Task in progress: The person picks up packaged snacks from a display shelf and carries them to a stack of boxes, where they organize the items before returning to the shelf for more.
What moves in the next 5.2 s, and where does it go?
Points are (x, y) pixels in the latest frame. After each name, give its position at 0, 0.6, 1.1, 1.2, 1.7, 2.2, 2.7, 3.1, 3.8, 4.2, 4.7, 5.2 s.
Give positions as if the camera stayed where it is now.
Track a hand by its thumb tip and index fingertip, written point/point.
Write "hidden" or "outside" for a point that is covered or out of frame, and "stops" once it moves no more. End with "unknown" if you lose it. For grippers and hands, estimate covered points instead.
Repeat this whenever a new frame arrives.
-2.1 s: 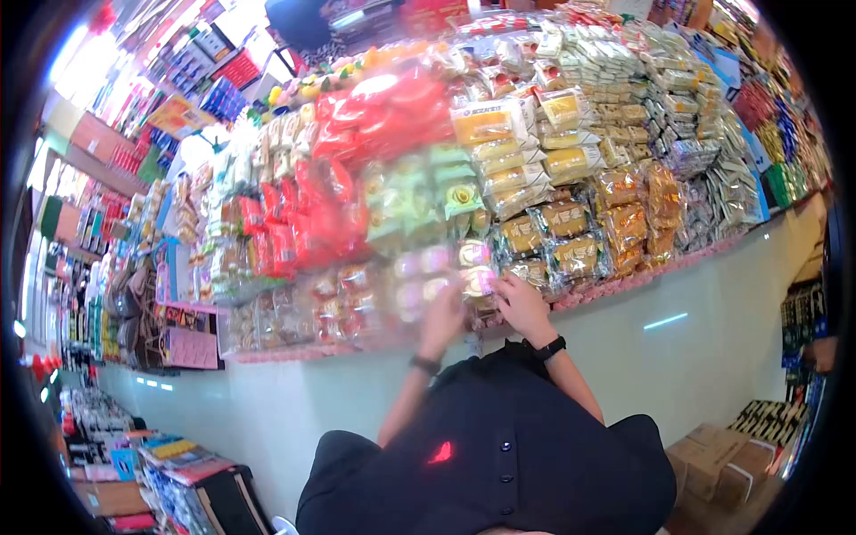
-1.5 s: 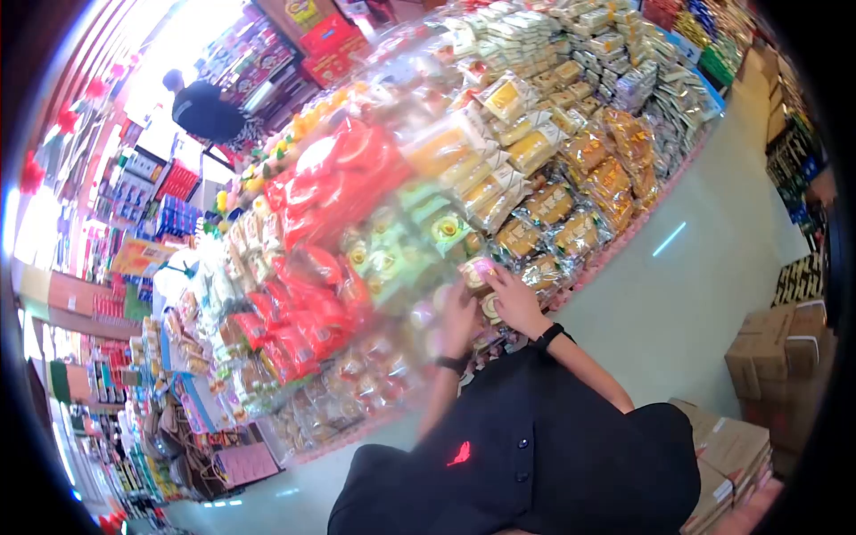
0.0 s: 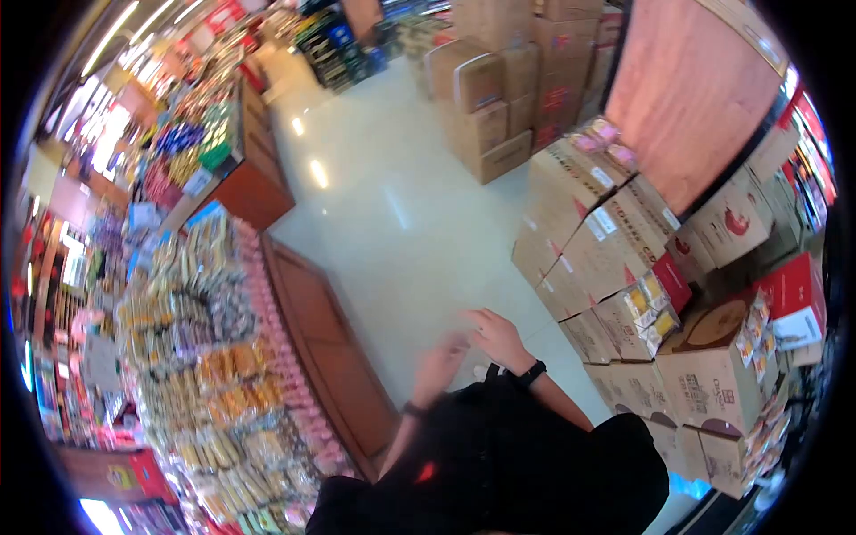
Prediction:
pink and yellow wrapped cake: (603, 130) (603, 130) (603, 130) (603, 130) (603, 130) (601, 131) (533, 128) (476, 234) (472, 400) (416, 462) (354, 505) (318, 521)
left hand: (463, 351)/(464, 340) (531, 255)/(534, 250) (538, 173)/(542, 171) (540, 169)/(543, 167) (568, 142)/(570, 138) (593, 130)/(590, 126) (527, 127)/(525, 132) (475, 245)/(468, 247) (483, 407)/(469, 402) (424, 468)/(419, 462) (364, 511)/(362, 506) (328, 529)/(329, 528)
right hand: (473, 332)/(467, 313) (562, 273)/(569, 258) (582, 195)/(590, 183) (582, 193)/(589, 180) (597, 154)/(608, 138) (605, 140)/(607, 125) (546, 131)/(541, 122) (495, 228)/(484, 223) (481, 395)/(471, 401) (415, 456)/(406, 462) (350, 494)/(349, 500) (320, 513)/(315, 515)

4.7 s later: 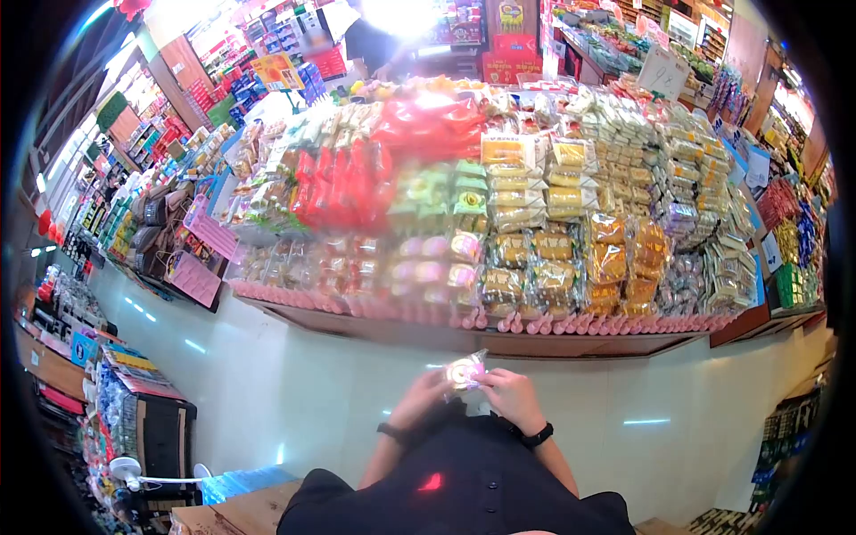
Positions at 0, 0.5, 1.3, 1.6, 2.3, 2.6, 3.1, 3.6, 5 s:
pink and yellow wrapped cake: (465, 373) (459, 291) (461, 270) stops
left hand: (455, 382)/(457, 371) (441, 291)/(440, 286) (444, 259)/(443, 258) (440, 262)/(439, 261) (516, 414)/(520, 410) (516, 516)/(517, 511) outside outside outside
right hand: (483, 387)/(476, 378) (466, 303)/(465, 292) (455, 280)/(459, 264) (453, 279)/(456, 260) (526, 472)/(547, 466) outside outside outside outside

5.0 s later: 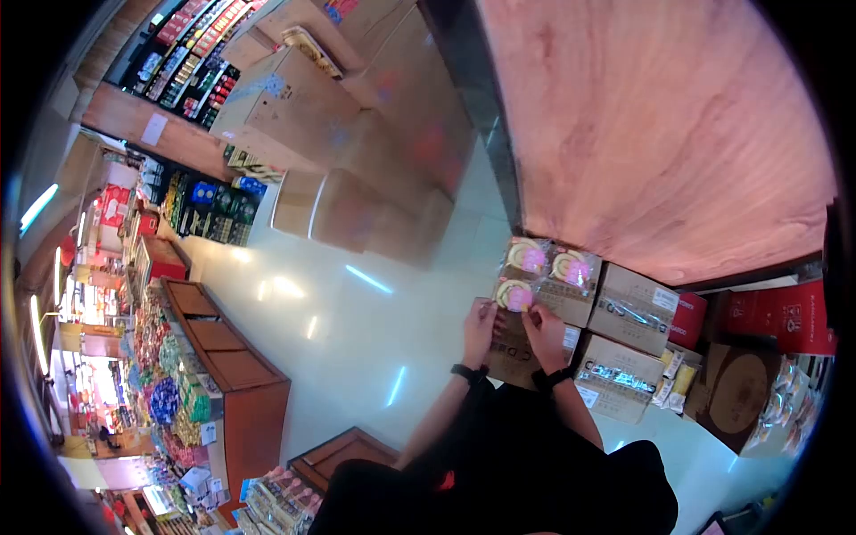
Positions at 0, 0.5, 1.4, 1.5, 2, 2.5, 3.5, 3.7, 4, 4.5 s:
pink and yellow wrapped cake: (515, 296) (502, 309) (462, 527) outside outside outside outside outside stops
left hand: (494, 302)/(494, 299) (487, 319)/(490, 320) (473, 524)/(475, 522) outside outside outside outside outside outside outside
right hand: (524, 312)/(531, 312) (519, 318)/(521, 313) (475, 509)/(473, 504) (474, 531)/(471, 527) outside outside outside outside outside outside

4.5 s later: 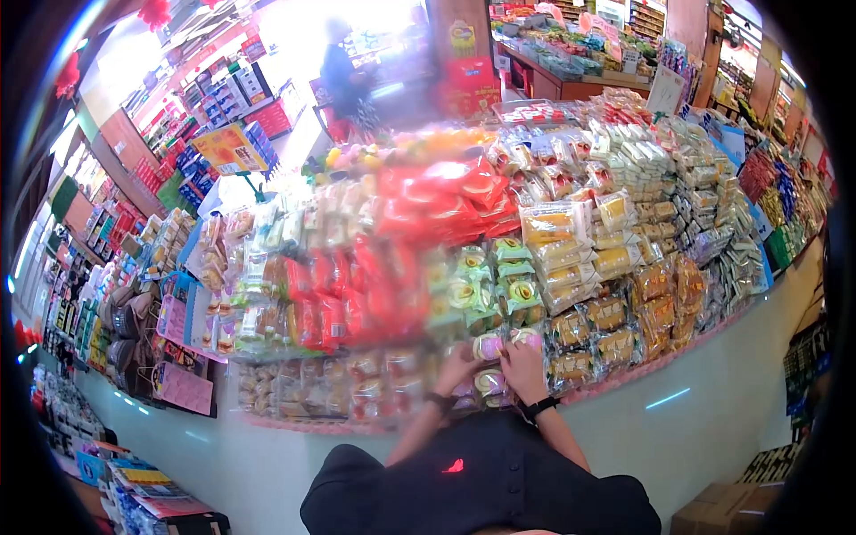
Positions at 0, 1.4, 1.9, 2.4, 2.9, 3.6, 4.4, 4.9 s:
left hand: (483, 361)/(471, 350) (597, 454)/(592, 453) outside outside outside unknown
right hand: (503, 357)/(507, 353) (599, 464)/(601, 460) outside outside unknown

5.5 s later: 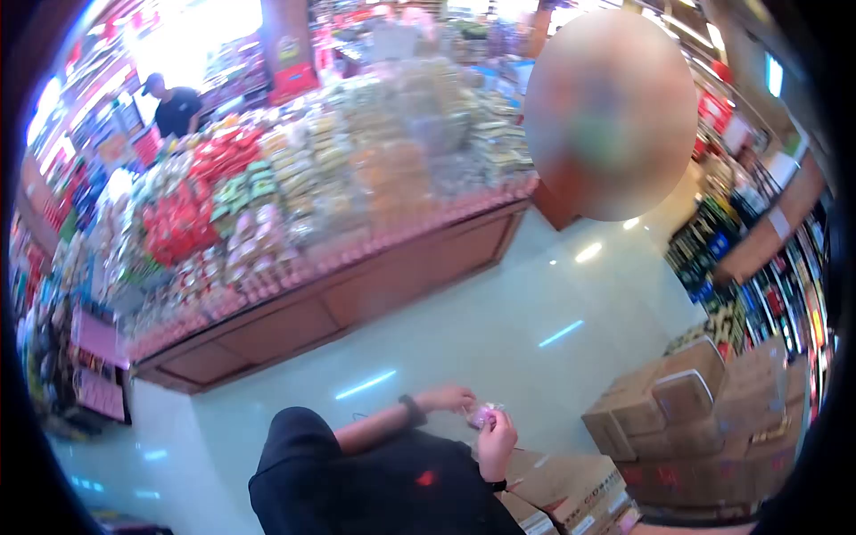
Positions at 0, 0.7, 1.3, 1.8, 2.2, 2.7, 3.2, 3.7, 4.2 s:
pink and yellow wrapped cake: (484, 417) (348, 350) (261, 283) (244, 243) stops
left hand: (472, 403)/(473, 402) (336, 355)/(340, 352) (256, 291)/(251, 283) (236, 251)/(236, 244) (240, 245)/(243, 237) (227, 240)/(234, 236) (244, 253)/(246, 258) (325, 311)/(329, 313) (422, 412)/(421, 415)
right hand: (489, 419)/(491, 414) (346, 344)/(343, 340) (263, 281)/(260, 271) (241, 243)/(243, 234) (245, 239)/(248, 232) (244, 239)/(245, 230) (267, 258)/(270, 247) (348, 355)/(356, 348) (417, 477)/(430, 478)

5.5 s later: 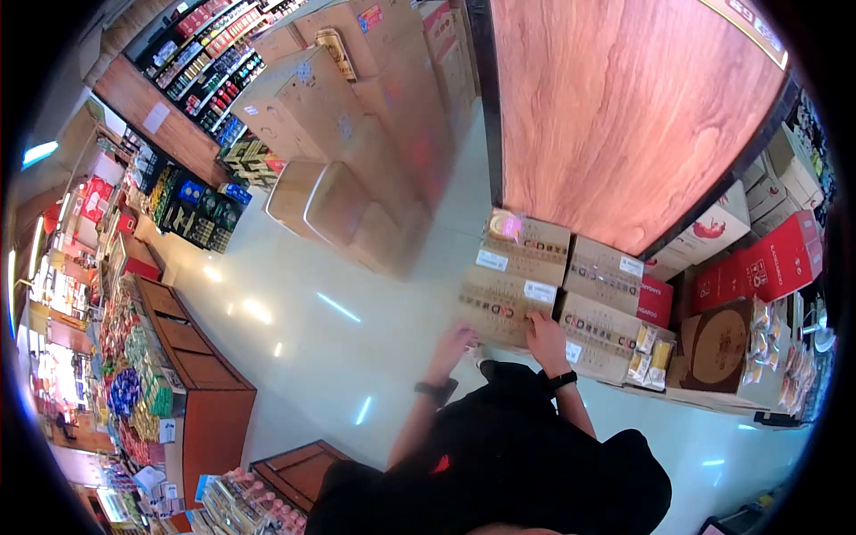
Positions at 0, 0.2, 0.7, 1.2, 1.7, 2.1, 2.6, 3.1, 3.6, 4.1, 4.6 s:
pink and yellow wrapped cake: (504, 225) (504, 225) (507, 225) (497, 248) (419, 369) (459, 501) outside outside outside outside outside
left hand: (471, 331)/(475, 328) (467, 295)/(470, 291) (494, 239)/(487, 222) (487, 253)/(484, 249) (420, 379)/(416, 379) (460, 508)/(467, 500) outside outside outside outside outside
right hand: (530, 327)/(531, 317) (525, 294)/(527, 272) (515, 262)/(517, 234) (513, 267)/(514, 250) (440, 363)/(430, 360) (462, 500)/(458, 502) outside outside outside outside outside

